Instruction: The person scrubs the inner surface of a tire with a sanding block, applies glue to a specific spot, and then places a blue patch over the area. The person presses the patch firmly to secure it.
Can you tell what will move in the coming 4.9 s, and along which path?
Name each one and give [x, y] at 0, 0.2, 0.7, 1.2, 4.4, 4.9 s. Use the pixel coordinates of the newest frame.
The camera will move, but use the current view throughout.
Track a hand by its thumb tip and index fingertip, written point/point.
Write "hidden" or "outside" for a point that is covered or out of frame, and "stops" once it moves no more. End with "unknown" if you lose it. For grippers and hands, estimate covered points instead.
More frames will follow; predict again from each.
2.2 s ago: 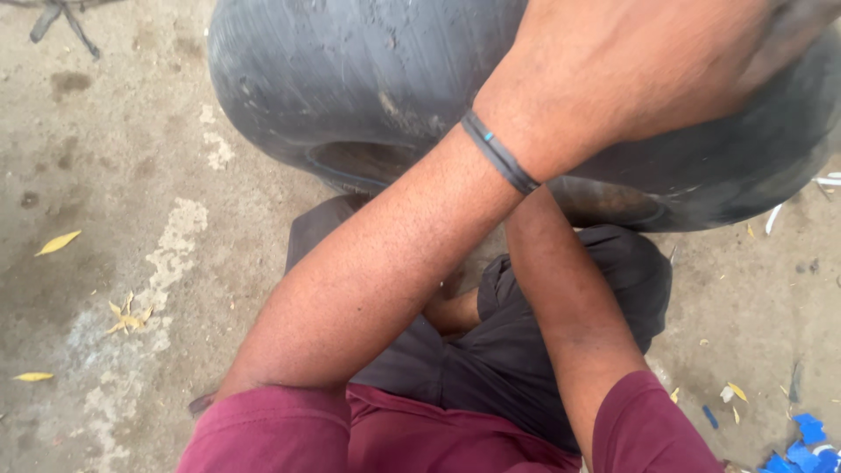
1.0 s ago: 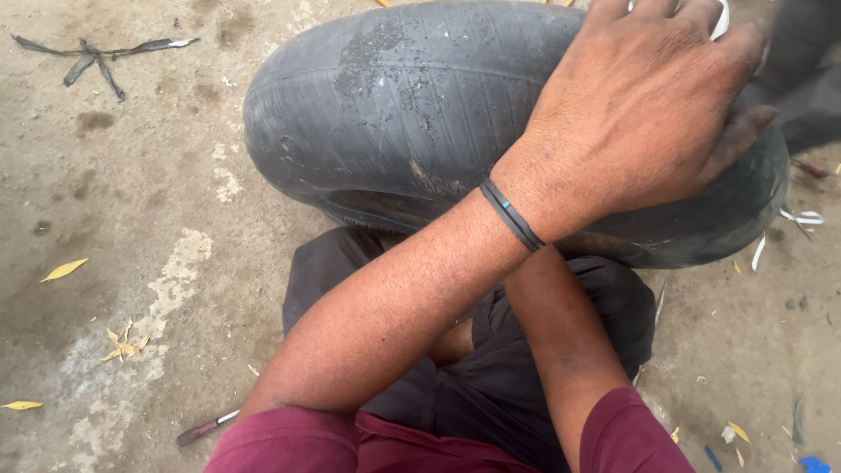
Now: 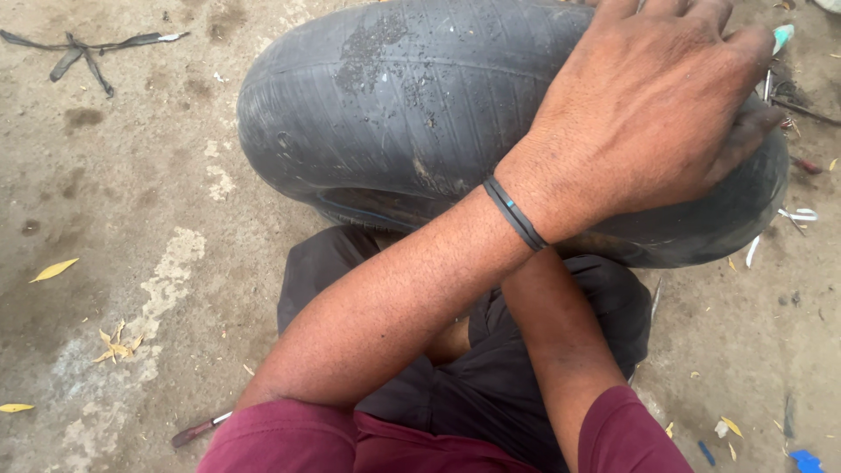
black rubber inner tube: [506, 129] [507, 128] [508, 134] [508, 139] [361, 312] [377, 318]
left hand: [779, 107]/[744, 44] [778, 110]/[738, 54] [784, 116]/[751, 57] [789, 146]/[753, 95] [144, 287]/[121, 244] unknown
right hand: [457, 167]/[469, 152] [457, 165]/[469, 151] [454, 165]/[467, 150] [456, 163]/[468, 147] [493, 332]/[498, 323] [570, 398]/[577, 400]

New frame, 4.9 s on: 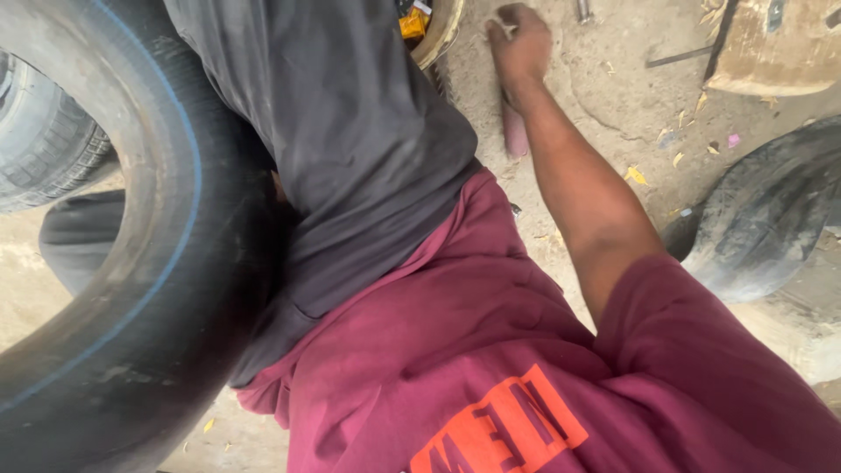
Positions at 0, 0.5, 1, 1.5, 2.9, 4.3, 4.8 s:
black rubber inner tube: [116, 300] [124, 294] outside stops
wooden sanding block with red sandpaper: [514, 129] [418, 119] outside [89, 304] [105, 235] [54, 272] [92, 264]
right hand: [490, 18]/[501, 10] [495, 98]/[534, 71] outside [195, 252]/[148, 197] [171, 185]/[146, 102] [103, 180]/[87, 139] [114, 225]/[74, 158]

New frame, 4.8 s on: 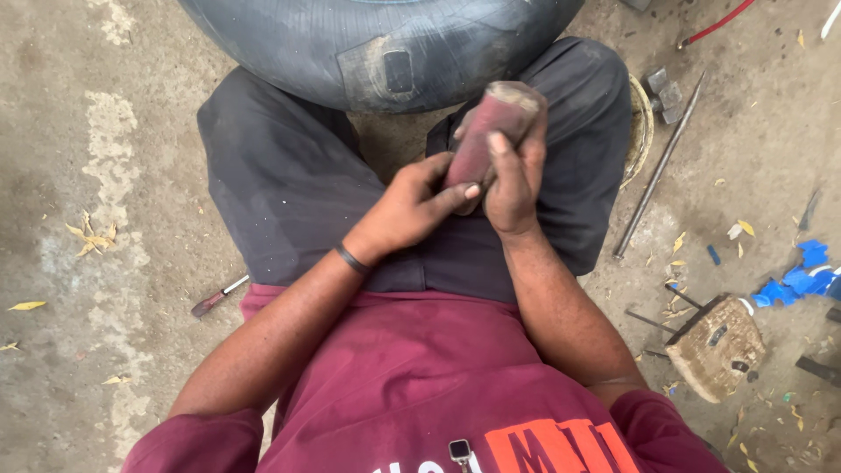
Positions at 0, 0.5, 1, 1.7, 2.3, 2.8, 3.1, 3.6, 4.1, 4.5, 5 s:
black rubber inner tube: [381, 46] [394, 37] outside outside [312, 54] [307, 75] [308, 81] [308, 81] [308, 79] stops
wooden sanding block with red sandpaper: [489, 142] [483, 143] [501, 48] outside [454, 22] [447, 28] [446, 30] [447, 32] [444, 36] stops
left hand: [470, 184]/[465, 170] [363, 48]/[378, 90] [348, 20]/[347, 68] [277, 56]/[281, 123] [290, 84]/[288, 123] [285, 87]/[285, 123] [285, 89]/[285, 124] [288, 90]/[288, 126] stops
right hand: [496, 135]/[499, 94] [502, 117]/[498, 88] outside outside outside outside outside outside outside outside outside

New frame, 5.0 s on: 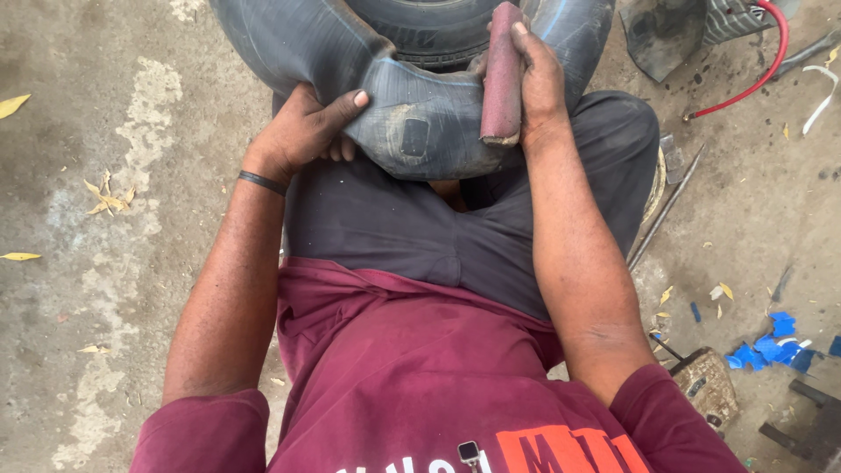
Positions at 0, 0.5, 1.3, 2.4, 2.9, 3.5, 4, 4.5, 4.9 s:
black rubber inner tube: [414, 79] [414, 82] outside [349, 138] [332, 147] [353, 153] [344, 151] [347, 153] [350, 148]
wooden sanding block with red sandpaper: [501, 75] [499, 77] [494, 83] [481, 163] [470, 183] [433, 270] [475, 154] [464, 207] [456, 235]
left hand: [364, 94]/[352, 128] [365, 96]/[351, 131] [333, 45]/[339, 63] [405, 197]/[391, 186] [417, 225]/[420, 215] [412, 226]/[411, 210] [421, 220]/[422, 227] [418, 220]/[422, 223] [417, 215]/[422, 218]
right hand: [521, 26]/[488, 28] [517, 29]/[485, 33] [512, 38]/[485, 38] [485, 119]/[489, 117] [462, 149]/[481, 117] [431, 222]/[449, 191] [479, 145]/[505, 135] [460, 154]/[496, 124] [458, 175]/[479, 150]

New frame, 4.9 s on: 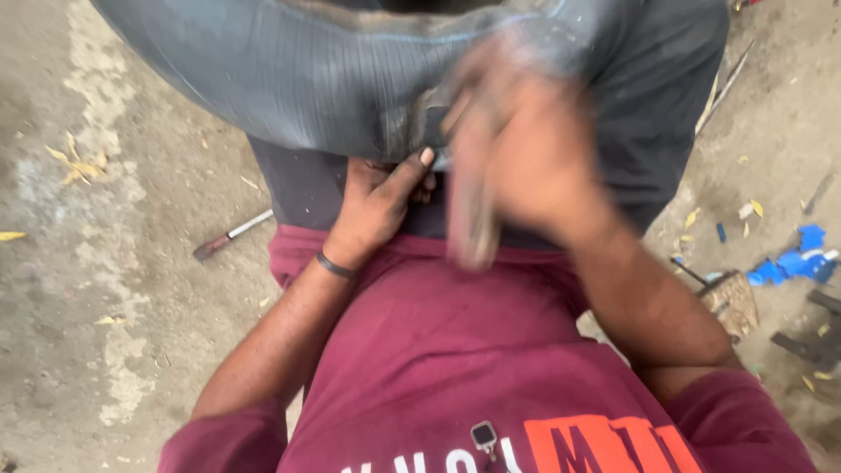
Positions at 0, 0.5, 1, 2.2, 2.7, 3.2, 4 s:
wooden sanding block with red sandpaper: [473, 177] [469, 108] [501, 101] [521, 84] [475, 199] [511, 81] [514, 115]
left hand: [426, 157]/[431, 160] [436, 157]/[444, 160] [434, 150]/[439, 160] [444, 156]/[441, 125] [442, 149]/[448, 127] [447, 148]/[457, 134] [446, 146]/[448, 149]
right hand: [472, 102]/[497, 66] [478, 76]/[501, 29] [477, 82]/[515, 33] [522, 62]/[546, 58] [503, 64]/[519, 55] [521, 53]/[552, 42] [514, 41]/[535, 40]

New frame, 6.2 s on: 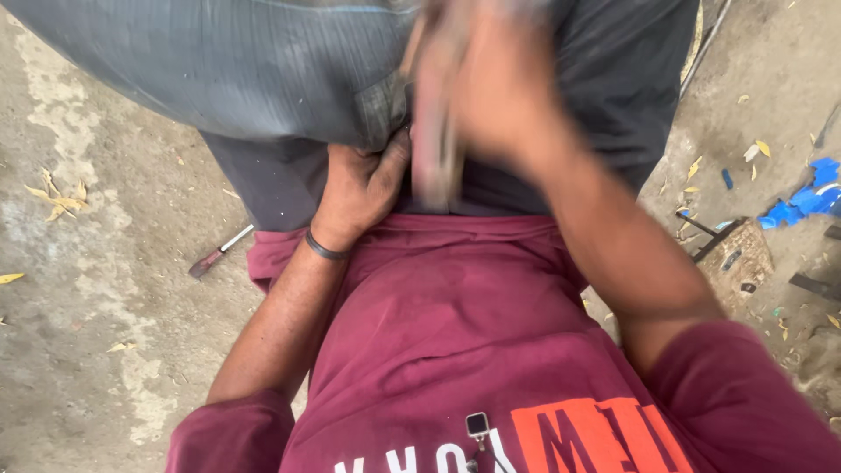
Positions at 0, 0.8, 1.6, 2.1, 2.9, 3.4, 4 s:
wooden sanding block with red sandpaper: [438, 118] hidden [451, 125] [448, 8] [479, 60] [443, 96] [474, 77]
left hand: [411, 131]/[410, 99] [408, 124]/[409, 121] [401, 125]/[397, 103] [405, 119]/[403, 111] [406, 116]/[399, 108] [405, 118]/[401, 124] [408, 125]/[401, 117]

